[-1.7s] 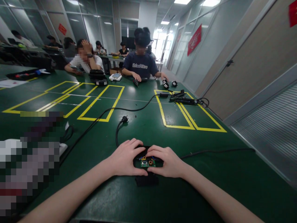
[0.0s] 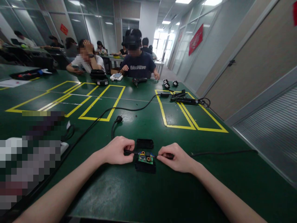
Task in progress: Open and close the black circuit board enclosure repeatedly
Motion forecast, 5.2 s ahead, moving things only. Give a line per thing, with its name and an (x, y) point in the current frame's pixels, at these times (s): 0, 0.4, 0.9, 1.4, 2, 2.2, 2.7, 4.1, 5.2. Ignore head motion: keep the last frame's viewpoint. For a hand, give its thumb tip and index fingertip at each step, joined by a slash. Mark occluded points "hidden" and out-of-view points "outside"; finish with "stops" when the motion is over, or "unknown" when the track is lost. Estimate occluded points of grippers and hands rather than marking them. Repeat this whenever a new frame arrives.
black plastic enclosure base: (145, 167) (145, 167) (147, 162) (147, 162) (147, 159) (147, 160) (147, 161) (147, 161) (148, 158)
black plastic enclosure lid: (145, 144) (145, 144) (145, 144) (145, 144) (145, 144) (145, 144) (145, 146) (148, 153) (148, 154)
left hand: (132, 156)/(128, 155) (130, 160)/(125, 158) (135, 157)/(129, 158) (140, 157)/(134, 160) (139, 154)/(134, 157) (139, 154)/(134, 155) (139, 154)/(141, 152) (139, 160)/(141, 154) (146, 159)/(144, 155)
right hand: (156, 157)/(160, 162) (155, 160)/(158, 164) (158, 154)/(159, 160) (154, 152)/(154, 155) (154, 148)/(154, 150) (155, 147)/(155, 150) (153, 147)/(152, 144) (154, 158)/(156, 155) (148, 160)/(150, 156)

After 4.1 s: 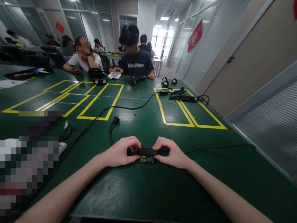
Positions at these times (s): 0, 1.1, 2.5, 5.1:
green circuit board with power cord: (147, 159) hidden hidden (210, 125)
black plastic enclosure base: (147, 161) (147, 156) (144, 155) (207, 127)
black plastic enclosure lid: (147, 152) (147, 152) (144, 151) (212, 121)
left hand: (138, 158)/(140, 152) (145, 158)/(144, 154) (147, 159)/(145, 149) (146, 159)/(149, 158)
right hand: (154, 156)/(155, 153) (148, 158)/(150, 154) (149, 153)/(146, 149) (213, 124)/(213, 124)

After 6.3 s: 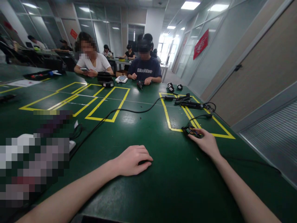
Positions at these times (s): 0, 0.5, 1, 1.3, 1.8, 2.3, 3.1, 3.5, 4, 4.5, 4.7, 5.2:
green circuit board with power cord: (194, 133) (155, 167) (154, 160) (153, 158) (152, 155) (151, 152) (151, 157) (151, 153) stops
black plastic enclosure base: (188, 133) (159, 175) (156, 170) (156, 170) (156, 170) (156, 170) (153, 160) (152, 156) stops
black plastic enclosure lid: (194, 129) (153, 157) (151, 145) (152, 143) (152, 143) (152, 143) (152, 143) (152, 143) (152, 143) (152, 143) (151, 142) (152, 144)
left hand: (151, 164)/(153, 164) (153, 176)/(155, 160) (150, 170)/(154, 149) (147, 158)/(151, 152) (145, 154)/(148, 150) (145, 150)/(147, 148) (146, 164)/(145, 155) (140, 151)/(142, 152) (141, 151)/(139, 155) (142, 145)/(142, 147) (141, 144)/(143, 140) (141, 145)/(143, 147)
right hand: (188, 134)/(190, 131) (158, 173)/(150, 165) (157, 163)/(150, 156) (155, 165)/(151, 151) (153, 159)/(150, 150) (161, 151)/(162, 151) (159, 156)/(160, 161) (160, 153)/(159, 155) (162, 156)/(161, 159) (161, 144)/(160, 144) (158, 146)/(156, 142) (158, 148)/(156, 142)

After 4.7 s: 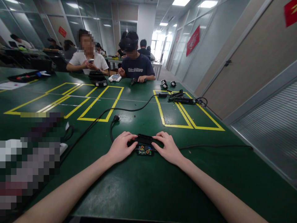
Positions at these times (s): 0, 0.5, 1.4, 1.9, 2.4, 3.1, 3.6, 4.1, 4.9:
black plastic enclosure lid: (145, 139) (146, 141) (146, 145) (147, 150) (143, 148) (145, 149) (143, 152) (144, 151) (142, 149)
left hand: (136, 142)/(138, 138) (136, 143)/(138, 145) (135, 145)/(138, 144) (138, 154)/(140, 148) (141, 154)/(143, 147) (145, 155)/(145, 148) (148, 162)/(148, 146) (147, 160)/(143, 154) (146, 155)/(145, 149)
right hand: (153, 143)/(151, 139) (152, 145)/(151, 139) (153, 147)/(150, 144) (156, 155)/(147, 150) (150, 153)/(144, 146) (148, 155)/(145, 149) (150, 157)/(146, 151) (148, 156)/(146, 150) (149, 159)/(140, 148)

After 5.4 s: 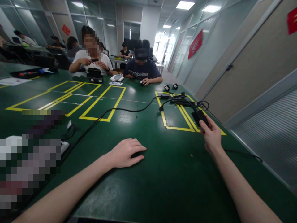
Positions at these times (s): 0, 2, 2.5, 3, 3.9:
green circuit board with power cord: hidden hidden (209, 129) (211, 128) (147, 163)
black plastic enclosure base: (200, 120) hidden (205, 131) (204, 130) (148, 171)
black plastic enclosure lid: (200, 117) hidden (211, 127) (213, 126) (144, 154)
left hand: (143, 157)/(147, 152) (145, 155)/(144, 157) (145, 153)/(144, 157) (146, 153)/(144, 157) (146, 166)/(148, 151)

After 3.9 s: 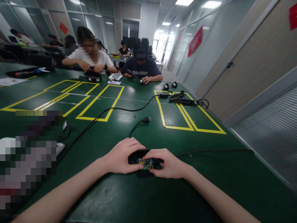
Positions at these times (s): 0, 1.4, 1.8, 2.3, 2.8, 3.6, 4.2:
green circuit board with power cord: (146, 164) (145, 157) (145, 156) (144, 155) (145, 156) (143, 150) (144, 161)
black plastic enclosure base: (145, 173) (143, 168) stops
black plastic enclosure lid: (142, 154) (144, 146) (144, 146) (144, 146) (144, 145) (143, 141) (143, 141)
left hand: (144, 167)/(146, 151) (143, 173)/(144, 152) (143, 172)/(143, 153) (143, 173)/(144, 152) (142, 160)/(141, 150) (135, 149)/(136, 149) (134, 159)/(133, 162)
right hand: (151, 171)/(142, 163) (148, 160)/(145, 155) (148, 156)/(146, 153) (147, 156)/(146, 155) (147, 164)/(143, 153) (157, 151)/(157, 153) (154, 158)/(154, 160)

